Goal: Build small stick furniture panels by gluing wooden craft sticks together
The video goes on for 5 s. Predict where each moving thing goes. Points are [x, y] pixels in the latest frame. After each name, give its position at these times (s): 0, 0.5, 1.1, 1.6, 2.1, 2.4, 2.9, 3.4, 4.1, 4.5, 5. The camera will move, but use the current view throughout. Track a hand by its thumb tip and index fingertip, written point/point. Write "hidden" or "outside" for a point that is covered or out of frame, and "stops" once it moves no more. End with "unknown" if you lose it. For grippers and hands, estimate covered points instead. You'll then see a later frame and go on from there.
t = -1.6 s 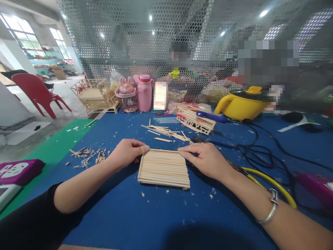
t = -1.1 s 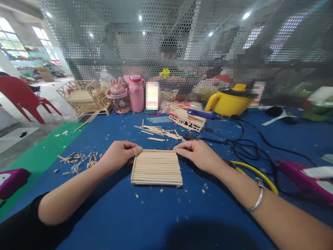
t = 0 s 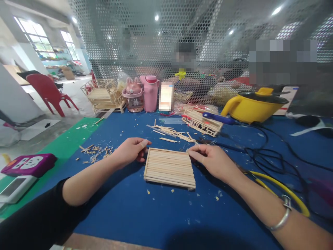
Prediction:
thin wooden craft stick: [169, 151] [173, 152] [182, 153] stops
blue-handled cutting pliers: [211, 143] [211, 143] [211, 143] [211, 143] [233, 118] [247, 126] [238, 132] [243, 145] [211, 163] [210, 185] [200, 139]
left hand: [152, 141]/[152, 146] [163, 143]/[165, 143] [172, 151]/[180, 155] [175, 151]/[180, 155] [173, 151]/[179, 155] [174, 151]/[180, 155] [175, 150]/[179, 154] [177, 151]/[179, 155] stops
right hand: [189, 151]/[187, 155] [189, 152]/[186, 155] [220, 137]/[214, 135] [228, 158]/[230, 160] [252, 128]/[257, 137] [253, 116]/[243, 131] [249, 126]/[233, 141] [248, 145]/[252, 164] [206, 172]/[213, 178] [205, 175]/[213, 193] [192, 157]/[201, 150]

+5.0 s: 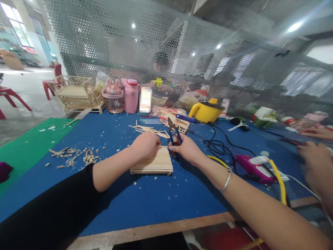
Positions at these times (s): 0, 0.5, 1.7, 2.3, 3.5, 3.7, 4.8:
thin wooden craft stick: [162, 147] [162, 147] [154, 121] [153, 122] [155, 124] [155, 124] [153, 127]
blue-handled cutting pliers: [174, 133] [172, 133] [178, 134] [177, 135] [181, 138] [182, 136] hidden
left hand: [159, 145]/[159, 148] [158, 145]/[160, 147] [169, 124]/[170, 128] [169, 126]/[171, 129] [172, 128]/[170, 134] [171, 128]/[168, 133] [162, 136]/[168, 128]
right hand: [169, 148]/[176, 142] [168, 147]/[171, 144] [180, 147]/[174, 128] [184, 148]/[177, 124] [181, 146]/[174, 132] [179, 147]/[170, 141] [168, 139]/[164, 141]

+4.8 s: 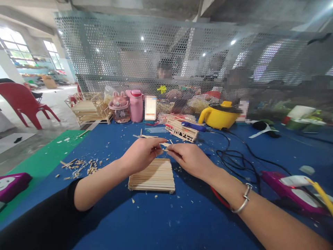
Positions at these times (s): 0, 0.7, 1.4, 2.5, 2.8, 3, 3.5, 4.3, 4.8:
thin wooden craft stick: [152, 140] [149, 157] [151, 158] [155, 157] [155, 158] [154, 157] [152, 158] stops
left hand: [161, 150]/[168, 141] [137, 151]/[139, 157] [141, 154]/[139, 160] [141, 154]/[140, 162] [141, 154]/[141, 162] [141, 153]/[140, 161] [142, 154]/[140, 160] stops
right hand: [168, 153]/[165, 155] [164, 157]/[159, 159] [166, 158]/[160, 160] [170, 155]/[166, 159] [168, 154]/[166, 159] [173, 146]/[168, 149] [168, 155]/[164, 158] [166, 157]/[164, 161] [167, 157]/[165, 161]

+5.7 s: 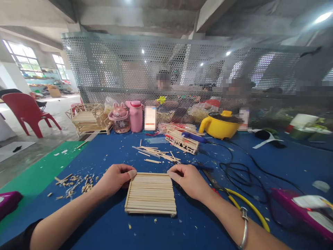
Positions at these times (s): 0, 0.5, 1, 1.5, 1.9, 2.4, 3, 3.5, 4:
left hand: [140, 170]/[138, 175] [140, 170]/[138, 174] [142, 172]/[139, 178] [142, 172]/[139, 177] [141, 171]/[138, 176] [141, 173]/[138, 177] [141, 174]/[138, 177] [142, 173]/[139, 177] [134, 165]/[133, 172]
right hand: [170, 173]/[167, 177] [188, 182]/[190, 180] [171, 171]/[168, 174] [170, 173]/[167, 178] [170, 173]/[167, 179] [169, 171]/[168, 178] [170, 175]/[170, 179] stops

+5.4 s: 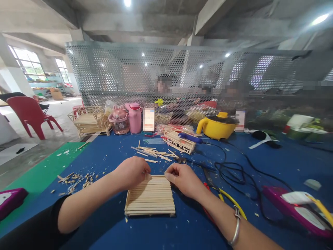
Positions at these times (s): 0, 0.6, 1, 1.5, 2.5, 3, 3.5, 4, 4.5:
thin wooden craft stick: [153, 176] [152, 175] [125, 159] [127, 174] [128, 177] [128, 177] [128, 176] stops
blue hot glue gun: [192, 138] [187, 137] [189, 136] [193, 171] [195, 168] [191, 167] [188, 165] [183, 164] [173, 162]
left hand: [144, 173]/[151, 177] [143, 172]/[149, 177] [122, 160]/[123, 167] [131, 176]/[127, 185] [133, 178]/[129, 190] [131, 179]/[129, 189] [131, 179]/[129, 189] [131, 180]/[128, 188] [130, 180]/[125, 188]
right hand: [166, 174]/[165, 177] [188, 140]/[188, 130] [183, 138]/[188, 136] [186, 172]/[187, 175] [186, 167]/[186, 171] [182, 168]/[185, 173] [177, 166]/[181, 171] [172, 165]/[177, 172] [163, 164]/[161, 164]

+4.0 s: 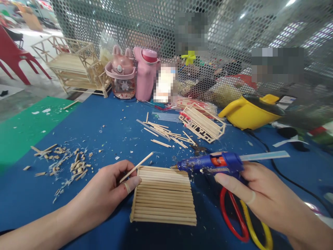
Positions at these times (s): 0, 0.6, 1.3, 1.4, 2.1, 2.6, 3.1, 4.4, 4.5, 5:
thin wooden craft stick: [136, 168] [135, 164] [131, 161] [132, 161] [131, 161] [130, 162] [131, 162] [135, 154] [136, 153] [179, 173]
blue hot glue gun: [215, 164] [199, 159] [174, 160] [174, 160] [184, 159] [194, 164] [214, 162] [236, 119] [224, 121] [247, 124]
left hand: [140, 177]/[135, 184] [140, 175]/[131, 184] [138, 177]/[127, 180] stops
right hand: [211, 174]/[210, 178] [196, 169]/[187, 162] [176, 171]/[163, 156] [175, 170]/[164, 155] [186, 169]/[173, 155] [192, 171]/[179, 156] [213, 168]/[201, 163] [235, 124]/[234, 117] [227, 122]/[223, 116] [201, 187]/[193, 178]

